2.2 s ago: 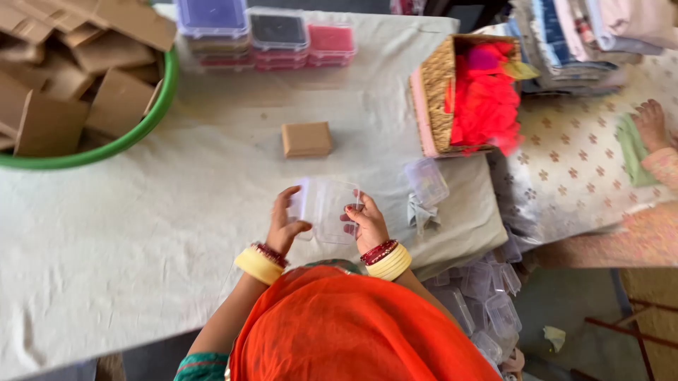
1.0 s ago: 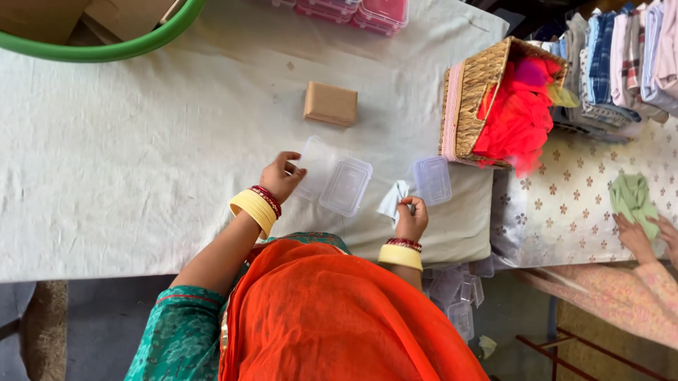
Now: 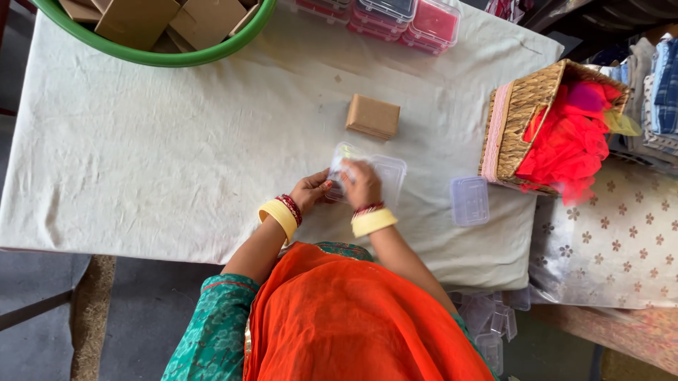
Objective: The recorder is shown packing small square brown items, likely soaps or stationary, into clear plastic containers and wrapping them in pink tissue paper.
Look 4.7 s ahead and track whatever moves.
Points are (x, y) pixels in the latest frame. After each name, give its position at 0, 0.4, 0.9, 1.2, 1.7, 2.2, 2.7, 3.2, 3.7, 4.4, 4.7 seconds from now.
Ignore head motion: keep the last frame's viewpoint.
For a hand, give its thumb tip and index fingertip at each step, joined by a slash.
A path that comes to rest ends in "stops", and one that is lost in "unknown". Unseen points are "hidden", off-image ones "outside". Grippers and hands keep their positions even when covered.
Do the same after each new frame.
clear plastic container with hinged lid: (366, 178) (366, 176) (367, 180) (364, 181) (361, 176) (356, 207) (374, 205) (391, 211) (397, 231) (403, 238) (398, 238)
small white wiping cloth: (340, 175) (345, 173) (358, 179) (361, 196) (358, 213) hidden hidden hidden hidden hidden hidden
left hand: (330, 183)/(338, 170) (329, 184)/(337, 171) (332, 189)/(338, 174) (329, 185)/(335, 173) (331, 172)/(345, 178) (331, 162)/(367, 154) (345, 168)/(367, 145) (356, 172)/(379, 146) (366, 186)/(392, 164) (381, 208)/(398, 177) (376, 195)/(392, 173)
right hand: (347, 169)/(349, 159) (345, 162)/(348, 155) (356, 175)/(358, 166) (357, 199)/(358, 191) (349, 210)/(359, 209) (345, 224)/(347, 203) (368, 202)/(373, 190) (363, 203)/(366, 196) (385, 211)/(384, 204) (381, 204)/(395, 200) (382, 221)/(390, 219)

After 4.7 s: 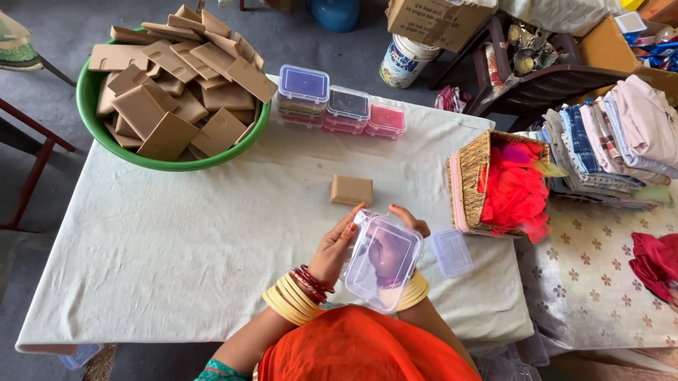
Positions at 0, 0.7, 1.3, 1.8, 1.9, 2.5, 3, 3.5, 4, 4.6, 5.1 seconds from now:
clear plastic container with hinged lid: (381, 260) (391, 252) (333, 198) (346, 211) (351, 210) (362, 228) (350, 214) (349, 215) (353, 217) (357, 222) (356, 232)
small white wiping cloth: hidden hidden (421, 243) (356, 252) (355, 240) (379, 188) (376, 204) (355, 242) (367, 225) (380, 204) (406, 214)
left hand: (354, 226)/(364, 208) (372, 225)/(376, 196) (314, 188)/(310, 169) (316, 196)/(333, 177) (320, 197)/(332, 175) (353, 215)/(355, 190) (347, 214)/(337, 177) (334, 209)/(334, 176) (326, 212)/(336, 186) (352, 233)/(347, 197) (340, 221)/(345, 190)
right hand: (357, 239)/(362, 234) (369, 230)/(357, 218) (432, 236)/(429, 230) (347, 260)/(346, 239) (349, 252)/(346, 234) (380, 192)/(387, 180) (378, 208)/(382, 194) (365, 235)/(369, 232) (342, 260)/(333, 251) (378, 214)/(382, 203) (418, 206)/(416, 194)

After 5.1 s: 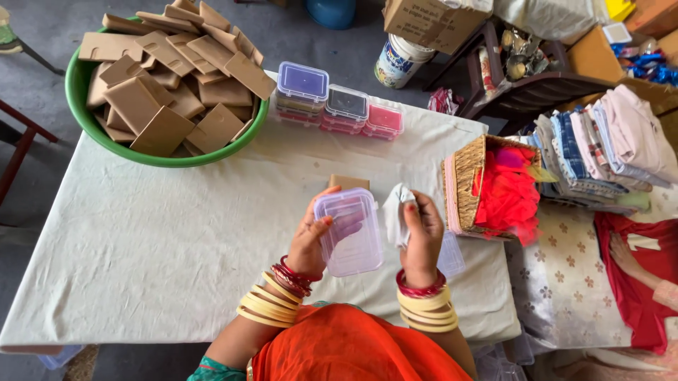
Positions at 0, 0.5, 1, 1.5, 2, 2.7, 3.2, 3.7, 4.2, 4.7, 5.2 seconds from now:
clear plastic container with hinged lid: (349, 231) (340, 220) (329, 230) (343, 247) (342, 231) (336, 225) (360, 259) (319, 226) (311, 223) (354, 252) (339, 245)
small white wiping cloth: (397, 214) (343, 242) (335, 246) (355, 206) (355, 206) (354, 237) (377, 224) (363, 242) (364, 222) (372, 214) (355, 232)
left hand: (333, 220)/(338, 189) (319, 217)/(340, 187) (284, 208)/(328, 185) (322, 220)/(347, 204) (352, 229)/(330, 198) (334, 220)/(318, 198) (362, 285)/(362, 236) (284, 217)/(298, 192) (268, 211)/(303, 198) (345, 235)/(352, 205) (317, 221)/(336, 202)
right hand: (409, 206)/(407, 195) (334, 260)/(341, 226) (339, 253)/(332, 245) (356, 220)/(355, 208) (352, 217)/(358, 211) (348, 242)/(354, 235) (377, 229)/(378, 224) (365, 245)/(366, 234) (366, 240)/(364, 234) (372, 226)/(371, 209) (359, 244)/(355, 229)

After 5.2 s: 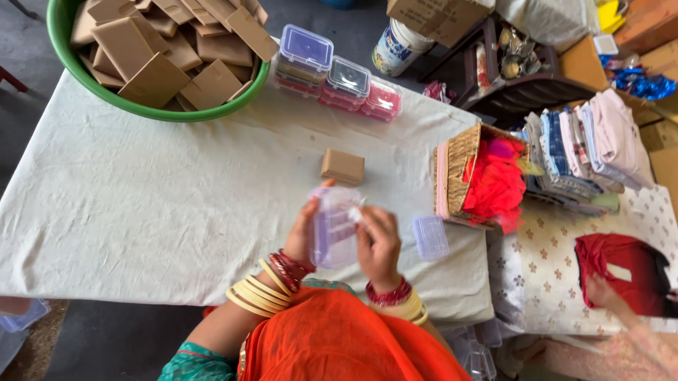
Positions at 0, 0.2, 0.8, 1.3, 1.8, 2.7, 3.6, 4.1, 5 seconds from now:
clear plastic container with hinged lid: (337, 225) (329, 220) (359, 211) (376, 191) (370, 184) (391, 189) (375, 186) (371, 185) (367, 193)
small white wiping cloth: (356, 214) (335, 224) (390, 186) (399, 182) (395, 192) (378, 186) (359, 188) (343, 211) (345, 216)
left hand: (318, 198)/(338, 181) (303, 191)/(325, 178) (361, 200)/(358, 169) (381, 193)/(379, 156) (369, 179)/(356, 145) (370, 180)/(371, 147) (348, 169)/(351, 142) (343, 163)/(344, 139) (347, 174)/(349, 157)
right hand: (358, 226)/(357, 210) (343, 234)/(335, 218) (388, 197)/(391, 186) (394, 199)/(404, 189) (387, 206)/(397, 195) (375, 204)/(382, 190) (354, 210)/(360, 199) (344, 223)/(347, 216) (353, 221)/(352, 215)

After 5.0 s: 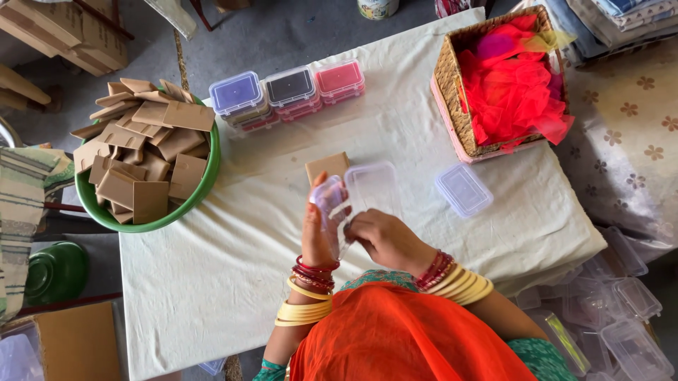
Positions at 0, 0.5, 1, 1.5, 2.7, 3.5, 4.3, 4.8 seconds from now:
clear plastic container with hinged lid: (355, 201) (343, 202) (352, 219) (394, 221) (356, 201) (359, 208) (375, 258) (349, 210)
small white wiping cloth: (346, 232) (366, 206) hidden hidden (411, 260) (354, 215) (392, 220) (369, 218)
left hand: (311, 205)/(328, 175) (274, 195)/(304, 165) (289, 208)/(325, 172) (343, 212)/(349, 180) (339, 190)/(330, 165) (334, 190)/(352, 173) (351, 238)/(367, 186) (305, 207)/(357, 177)
right hand: (360, 231)/(352, 228) (363, 232)/(360, 219) (354, 263)/(340, 232) (366, 231)/(368, 203) (390, 239)/(379, 237) (355, 234)/(347, 223) (399, 250)/(372, 214) (368, 254)/(356, 237)

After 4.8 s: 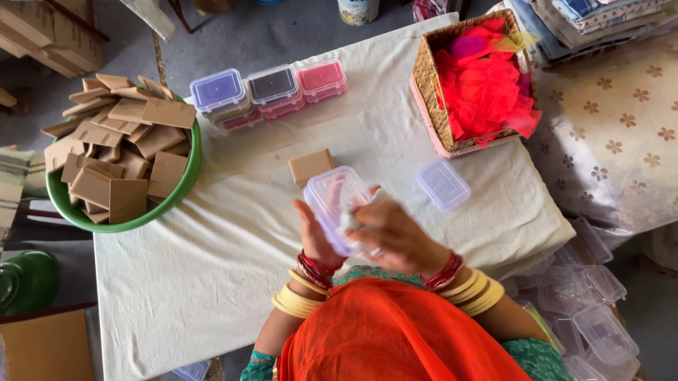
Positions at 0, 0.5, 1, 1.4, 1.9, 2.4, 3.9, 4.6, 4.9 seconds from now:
clear plastic container with hinged lid: (339, 208) (334, 210) (340, 202) (374, 226) (317, 197) (335, 204) (350, 208) (371, 187) (371, 187)
small white wiping cloth: (360, 215) (357, 213) (349, 214) (363, 187) (341, 249) (342, 233) (396, 242) (398, 215) (404, 217)
left hand: (295, 204)/(347, 177) (305, 195)/(340, 171) (303, 196)/(325, 164) (358, 213)/(363, 182) (276, 200)/(284, 175) (290, 196)/(312, 169) (311, 206)/(306, 174) (256, 261)/(230, 266) (251, 285)/(224, 287)
right hand: (357, 251)/(347, 232) (346, 238)/(333, 214) (358, 229)/(347, 206) (376, 185)/(366, 161) (356, 251)/(344, 245) (346, 253)/(328, 253) (386, 224)/(381, 206) (396, 218)/(392, 210) (407, 221)/(393, 208)

